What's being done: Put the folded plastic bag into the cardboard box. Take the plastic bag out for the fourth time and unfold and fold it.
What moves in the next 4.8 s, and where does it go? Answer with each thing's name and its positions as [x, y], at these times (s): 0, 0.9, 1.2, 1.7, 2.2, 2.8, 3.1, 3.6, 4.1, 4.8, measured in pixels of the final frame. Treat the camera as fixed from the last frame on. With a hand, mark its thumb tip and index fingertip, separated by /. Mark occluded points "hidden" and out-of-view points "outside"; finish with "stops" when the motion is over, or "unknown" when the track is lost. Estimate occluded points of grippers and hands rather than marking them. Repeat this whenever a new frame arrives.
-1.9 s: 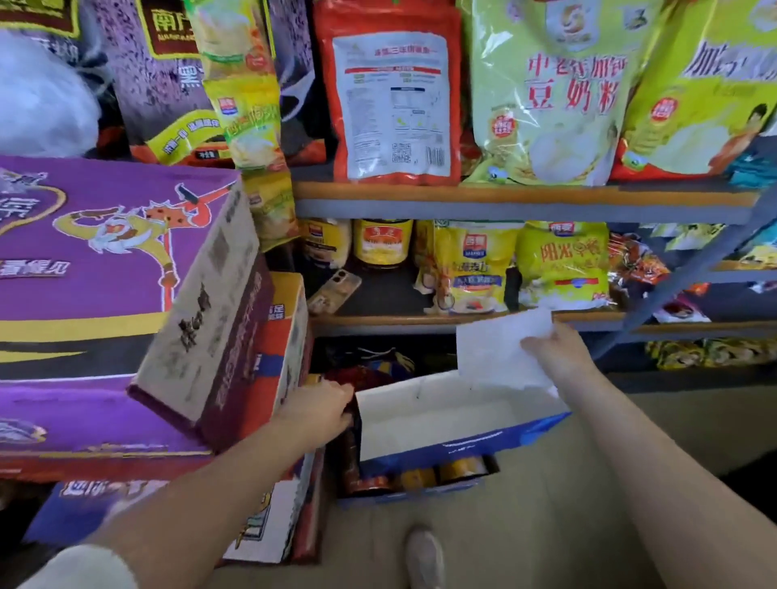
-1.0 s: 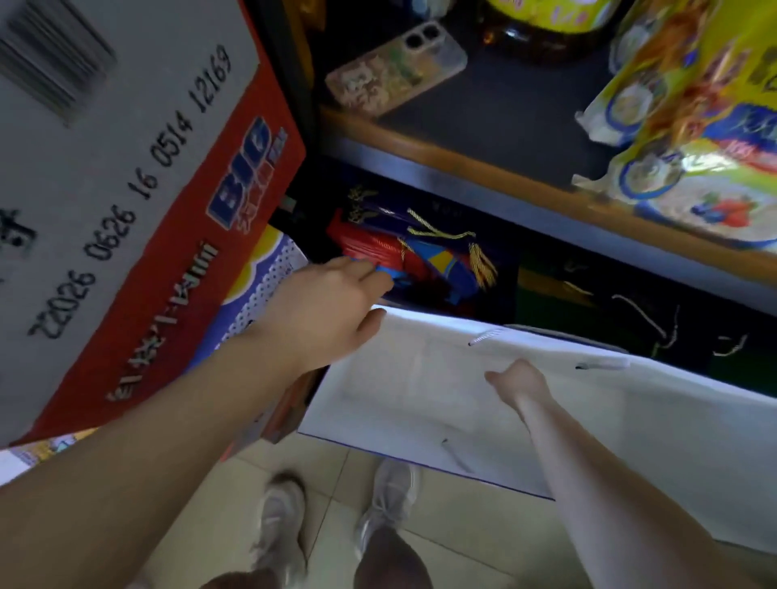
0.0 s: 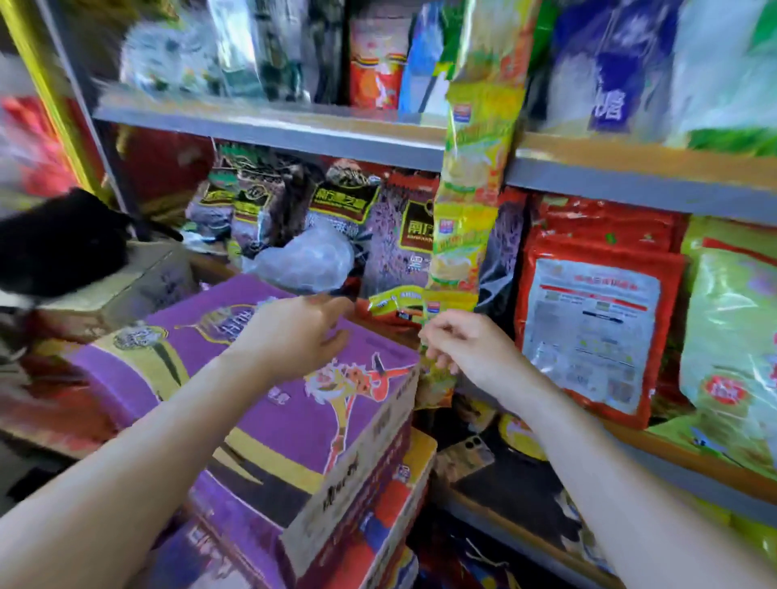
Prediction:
translucent white plastic bag: [303, 261] [318, 275] [294, 252] [245, 436] [127, 521] [166, 555] [199, 525] [116, 565] [189, 566] outside
left hand: [355, 323]/[352, 301] [317, 250]/[317, 247] [281, 214]/[280, 223] [120, 412]/[195, 402] [126, 444]/[191, 429] [187, 479]/[228, 450] [197, 394]/[169, 415] [151, 415]/[152, 429] [188, 444]/[183, 449] [174, 424]/[179, 439]
right hand: [425, 330]/[418, 341] [346, 262]/[342, 267] [325, 224]/[334, 203] [368, 367]/[353, 373] [166, 431]/[244, 388] [228, 464]/[194, 489] [289, 518]/[268, 539] [144, 448]/[200, 384] [302, 432]/[288, 441] [247, 430]/[220, 465]

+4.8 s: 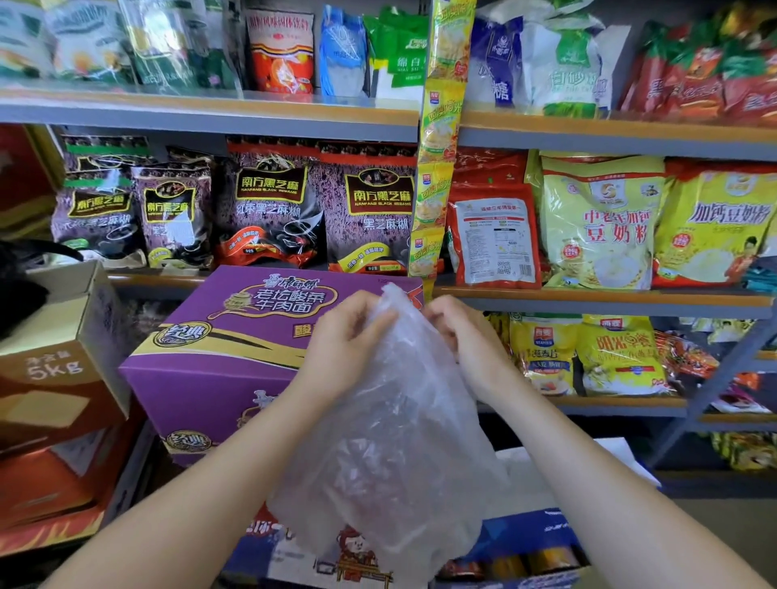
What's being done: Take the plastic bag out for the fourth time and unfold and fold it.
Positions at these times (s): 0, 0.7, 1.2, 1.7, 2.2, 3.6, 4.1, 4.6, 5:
translucent white plastic bag: [391, 443] [377, 450] [382, 433] [375, 402] [301, 353] [308, 354] [292, 352] [306, 347] [306, 350]
left hand: [396, 308]/[393, 321] [353, 349]/[350, 309] [324, 319]/[316, 333] [324, 348]/[332, 313] [266, 263]/[246, 274] [285, 274]/[257, 282] [275, 300]/[267, 281] [279, 304]/[298, 272] [259, 315]/[279, 278]
right hand: [432, 300]/[419, 330] [389, 340]/[398, 344] [377, 364]/[369, 342] [369, 309]/[363, 308] [296, 267]/[317, 281] [371, 273]/[368, 278] [314, 280]/[328, 278] [323, 276]/[331, 255] [362, 295]/[385, 276]

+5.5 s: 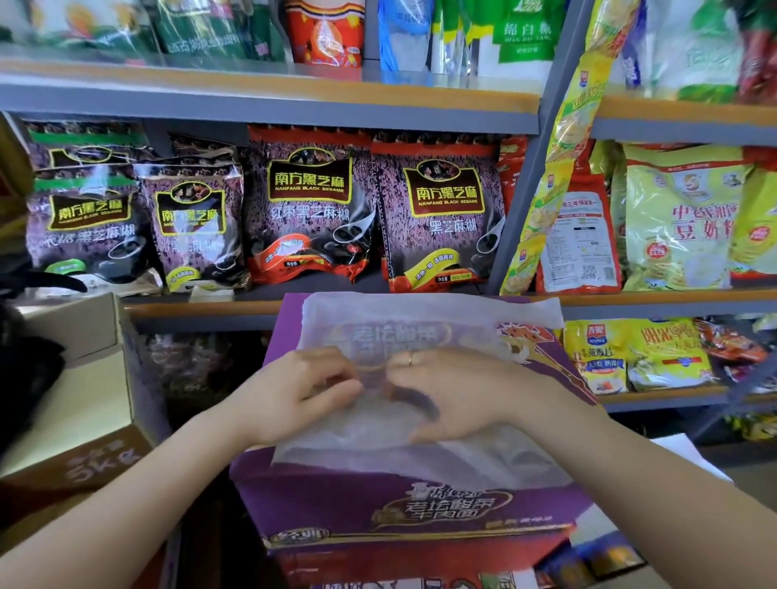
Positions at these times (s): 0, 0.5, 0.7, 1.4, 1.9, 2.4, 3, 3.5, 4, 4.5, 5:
translucent white plastic bag: [395, 395] [394, 348] [400, 341] [423, 340] [422, 344] [409, 345] [414, 372] [436, 364] [451, 368] stops
left hand: [364, 382]/[359, 388] [309, 348]/[341, 330] [285, 380]/[338, 348] [376, 371]/[398, 365] [427, 403]/[408, 352] [376, 411]/[368, 348] [318, 341]/[335, 321] [331, 322]/[330, 345] [435, 352]/[409, 320] [451, 387]/[416, 316] [437, 358]/[405, 313]
right hand: [401, 434]/[388, 395] [423, 354]/[429, 338] [475, 341]/[472, 332] [565, 369]/[544, 361] [451, 395]/[439, 347] [429, 383]/[426, 369] [448, 346]/[476, 360] [474, 339]/[488, 349] [464, 330]/[479, 337] [532, 333]/[538, 331] [458, 367]/[469, 323]

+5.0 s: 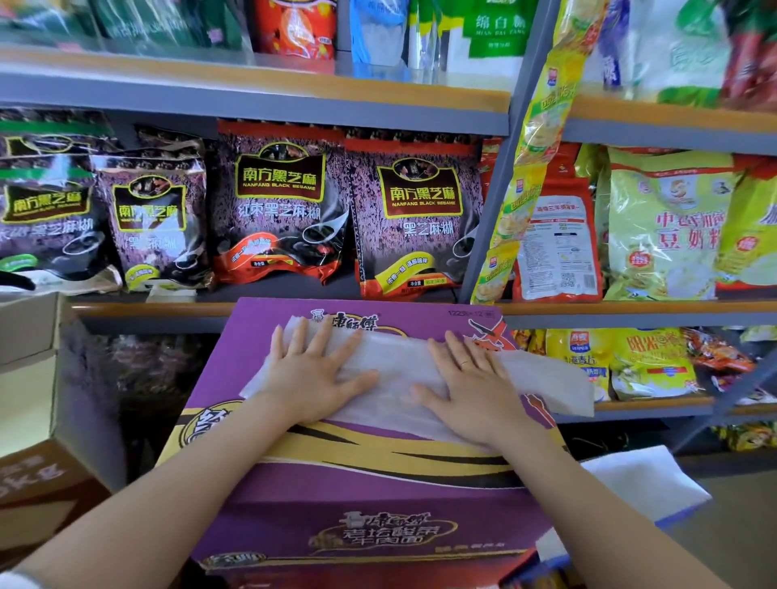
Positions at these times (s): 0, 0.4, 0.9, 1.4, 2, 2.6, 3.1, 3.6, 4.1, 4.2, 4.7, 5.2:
translucent white plastic bag: [407, 379] [423, 382] [444, 388] [469, 411] [430, 380] [415, 382] [404, 380] [405, 370] [413, 363] [409, 368] [383, 370] [381, 364]
left hand: [381, 376]/[361, 322] [450, 367]/[422, 327] [480, 443]/[445, 345] [485, 495]/[517, 438] [420, 404]/[407, 439] [418, 379]/[412, 338] [437, 410]/[398, 322] [437, 448]/[412, 405] [389, 403]/[395, 390] [370, 393]/[382, 404] [341, 362]/[323, 368] [393, 382]/[356, 340]
right hand: [411, 383]/[430, 334] [447, 385]/[480, 335] [519, 372]/[517, 378] [602, 404]/[566, 418] [459, 337]/[465, 362] [431, 324]/[439, 328] [421, 378]/[406, 334] [423, 375]/[403, 353] [475, 363]/[419, 360] [460, 367]/[428, 373] [410, 342]/[424, 357] [402, 321]/[408, 324]

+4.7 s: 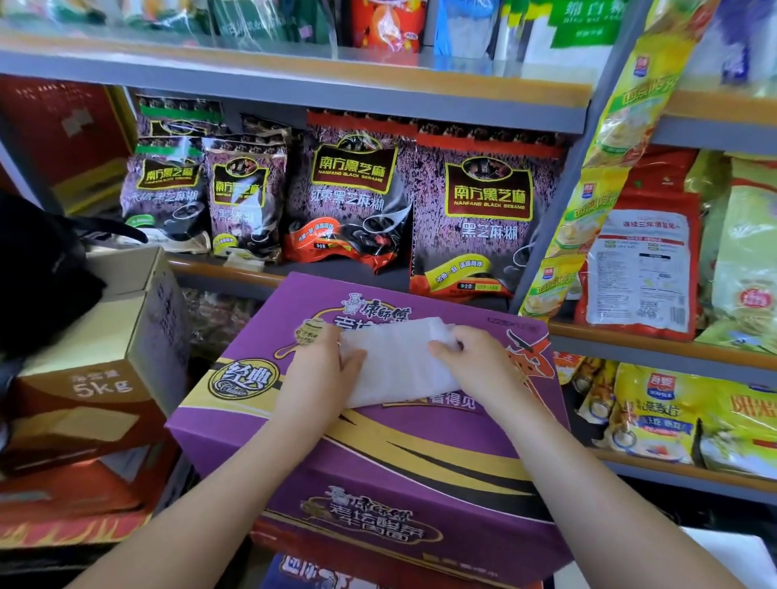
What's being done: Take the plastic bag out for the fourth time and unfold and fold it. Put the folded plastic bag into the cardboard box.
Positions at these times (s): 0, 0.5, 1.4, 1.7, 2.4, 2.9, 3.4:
translucent white plastic bag: [398, 361] [400, 355] [404, 363] [387, 358] [602, 519] [755, 516] outside
left hand: [358, 344]/[340, 346] [398, 372]/[382, 328] [408, 376]/[412, 320] [362, 397]/[376, 324] [584, 570]/[563, 489] [661, 553]/[642, 547] [577, 529]/[565, 524]
right hand: [433, 339]/[444, 357] [431, 317]/[440, 322] [416, 345]/[417, 314] [424, 347]/[425, 309] [655, 543]/[611, 501] [774, 524]/[769, 515] [623, 586]/[624, 585]

